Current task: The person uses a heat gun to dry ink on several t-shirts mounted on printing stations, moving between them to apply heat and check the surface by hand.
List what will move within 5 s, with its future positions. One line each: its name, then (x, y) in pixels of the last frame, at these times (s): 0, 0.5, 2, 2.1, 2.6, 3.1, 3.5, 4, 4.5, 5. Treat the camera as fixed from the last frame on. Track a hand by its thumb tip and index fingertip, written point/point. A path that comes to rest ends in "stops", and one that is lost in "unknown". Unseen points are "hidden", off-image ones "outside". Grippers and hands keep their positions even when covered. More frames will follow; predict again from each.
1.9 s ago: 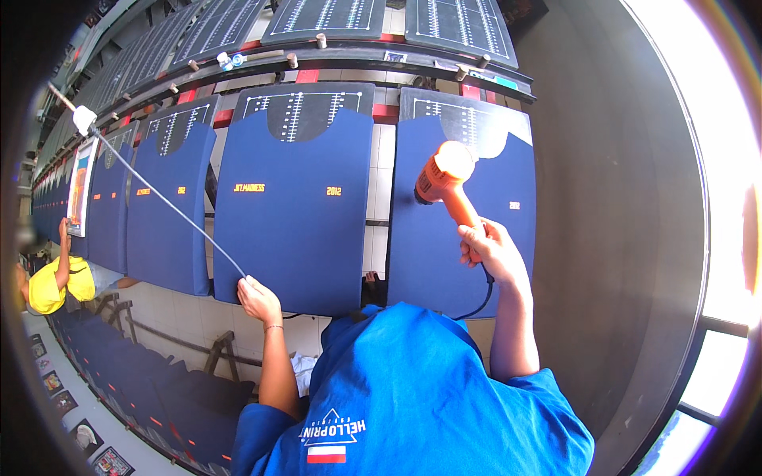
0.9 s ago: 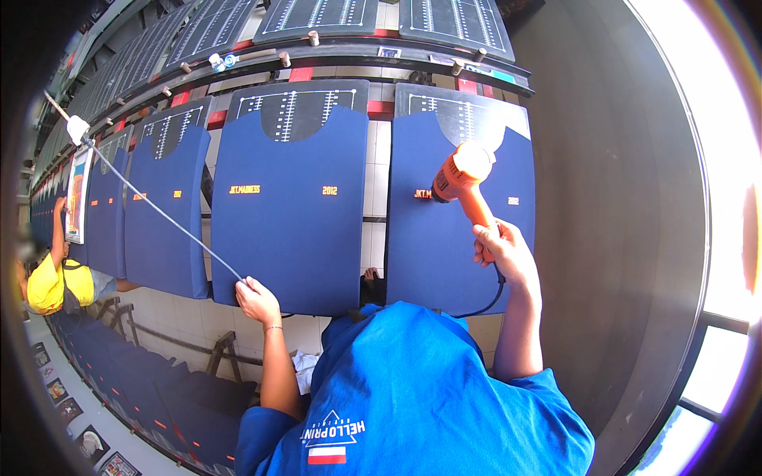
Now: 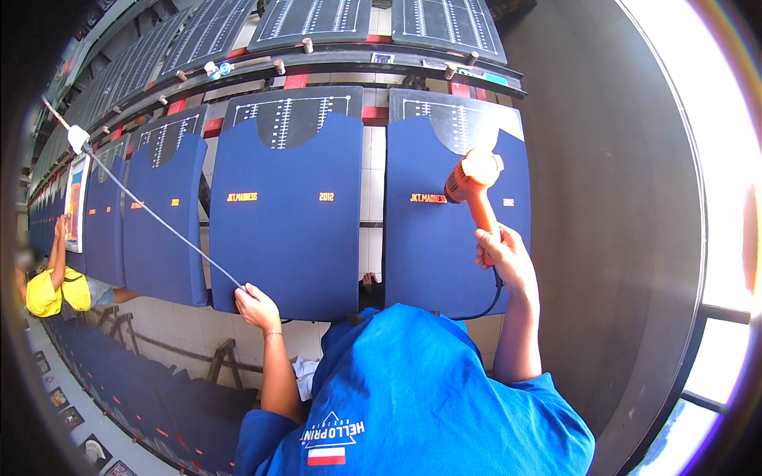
orange heat gun: (474, 183) (476, 187) (310, 266) (277, 262) (193, 212) (192, 188) (197, 187) (199, 184) (199, 182) (205, 182)
power cord with white plug socket: (164, 223) (168, 214) (139, 302) (135, 300) (132, 249) (121, 229) (118, 225) (112, 236) stops
left hand: (247, 283)/(247, 292) (249, 283)/(248, 290) (215, 344)/(221, 343) (208, 345)/(214, 344) (182, 317)/(188, 318) (158, 290)/(146, 285) (154, 283)/(148, 281) stops
right hand: (479, 230)/(481, 238) (481, 236)/(484, 245) (326, 328)/(325, 312) (297, 323)/(301, 310) (203, 257)/(216, 258) (196, 228)/(212, 235) (198, 232)/(213, 237) (198, 227)/(214, 232) (198, 226)/(214, 231) (204, 226)/(220, 232)

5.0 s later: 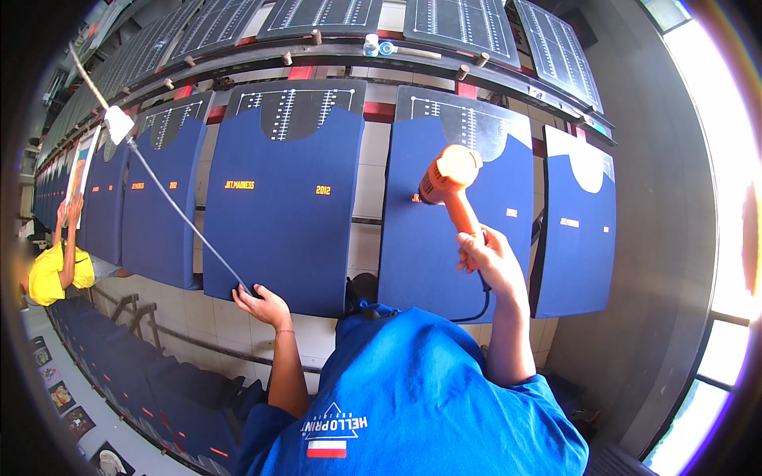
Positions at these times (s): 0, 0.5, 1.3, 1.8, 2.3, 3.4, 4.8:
orange heat gun: (450, 182) (461, 185) (472, 187) (479, 189) (481, 194) (190, 164) (194, 168)
power cord with white plug socket: (186, 219) (191, 216) (186, 221) (190, 216) (184, 216) (145, 222) (158, 188)
left hand: (254, 287)/(240, 285) (253, 287)/(239, 284) (254, 287)/(239, 286) (254, 287)/(239, 285) (249, 291)/(240, 283) (167, 282)/(168, 280) (161, 258)/(152, 251)
right hand: (460, 234)/(462, 240) (467, 236)/(468, 243) (476, 237)/(477, 245) (482, 238)/(483, 246) (481, 242)/(480, 251) (191, 202)/(208, 209) (195, 208)/(207, 217)

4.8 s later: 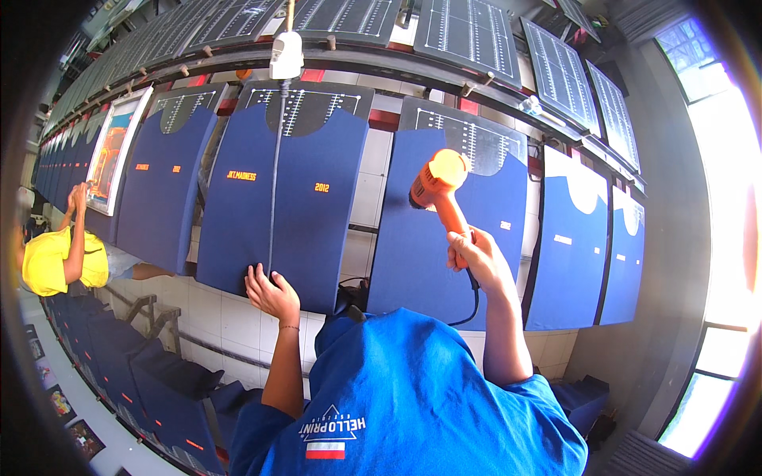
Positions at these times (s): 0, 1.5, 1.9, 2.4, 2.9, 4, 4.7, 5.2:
orange heat gun: (439, 187) (454, 187) (451, 192) (460, 191) (464, 193) (474, 200) (468, 197) (423, 189)
power cord with white plug socket: (275, 184) hidden (266, 186) (273, 186) hidden (265, 186) (243, 192) (156, 231)
right hand: (449, 233)/(451, 243) (458, 235)/(460, 244) (460, 238)/(463, 247) (466, 239)/(467, 247) (470, 240)/(470, 249) (482, 244)/(481, 252) (472, 244)/(471, 254) (423, 239)/(419, 242)

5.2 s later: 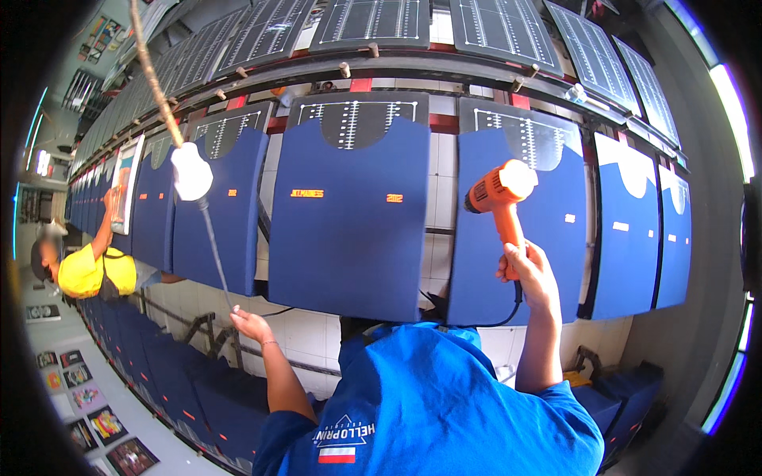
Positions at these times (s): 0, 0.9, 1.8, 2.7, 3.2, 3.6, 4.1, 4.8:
orange heat gun: (502, 194) (264, 176) (269, 173) (276, 173) (285, 174) (290, 174) (296, 176) (300, 175)
power cord with white plug socket: (217, 256) (197, 197) stops
left hand: (233, 308)/(236, 307) (189, 251)/(185, 253) stops
right hand: (508, 243)/(502, 246) (272, 219)/(285, 229) (273, 213)/(285, 220) (279, 213)/(293, 218) (287, 216)/(299, 223) (292, 218)/(304, 224) (297, 219)/(310, 226) (303, 217)/(317, 226)

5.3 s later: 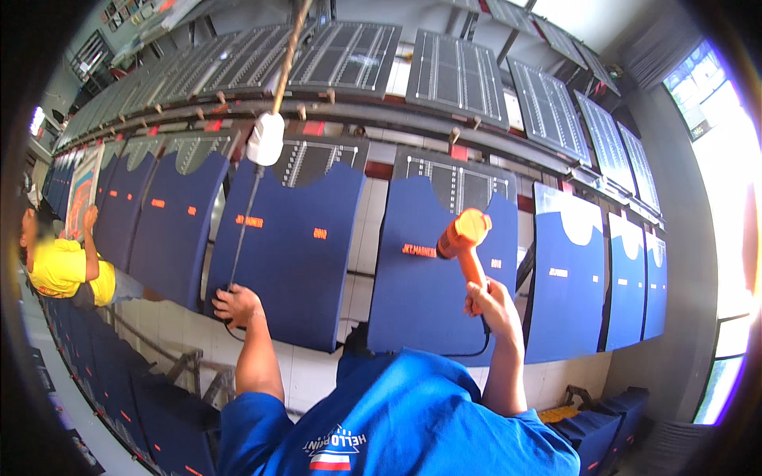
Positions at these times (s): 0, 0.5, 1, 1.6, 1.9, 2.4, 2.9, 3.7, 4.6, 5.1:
orange heat gun: (464, 240) (459, 240) (377, 256) (214, 241) (211, 199) (216, 200) (216, 200) (218, 198) (222, 201) (227, 200)
power cord with white plug socket: (243, 232) (244, 220) (251, 242) (148, 226) (160, 224) (179, 240) (169, 233) (167, 232) (171, 232) (174, 232)
left hand: (231, 288)/(218, 292) (230, 285)/(220, 288) (228, 298)/(221, 295) (136, 272)/(134, 269) (149, 275)/(146, 273) stops
right hand: (469, 284)/(470, 293) (466, 282)/(463, 289) (379, 308)/(376, 303) (219, 288)/(229, 288) (206, 243)/(221, 246) (211, 236)/(222, 243) (214, 236)/(224, 243) (213, 236)/(224, 241) (219, 238)/(228, 245) (223, 239)/(233, 245)

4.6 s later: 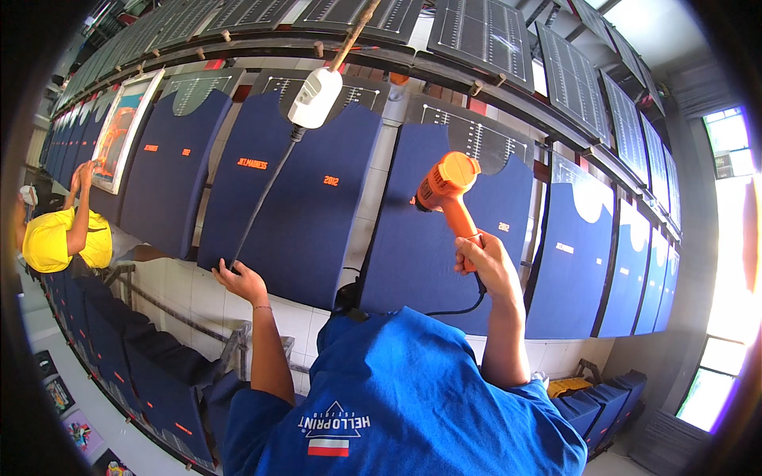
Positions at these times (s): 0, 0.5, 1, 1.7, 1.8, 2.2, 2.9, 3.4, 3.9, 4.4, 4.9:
orange heat gun: (448, 189) (457, 190) (463, 193) (468, 196) (470, 196) (474, 198) (478, 201) (437, 215) (325, 208) (235, 167) (215, 138)
power cord with white plug socket: (262, 199) (265, 200) (263, 199) (260, 199) (259, 200) (262, 199) (262, 191) (255, 206) (142, 152) (150, 157) (153, 185)
right hand: (454, 239)/(456, 245) (462, 241)/(462, 245) (467, 243)/(466, 248) (472, 246)/(471, 249) (472, 246)/(471, 249) (476, 248)/(475, 252) (481, 248)/(481, 256) (447, 266)/(435, 258) (332, 268)/(336, 252) (227, 215)/(243, 216) (209, 177)/(220, 184)

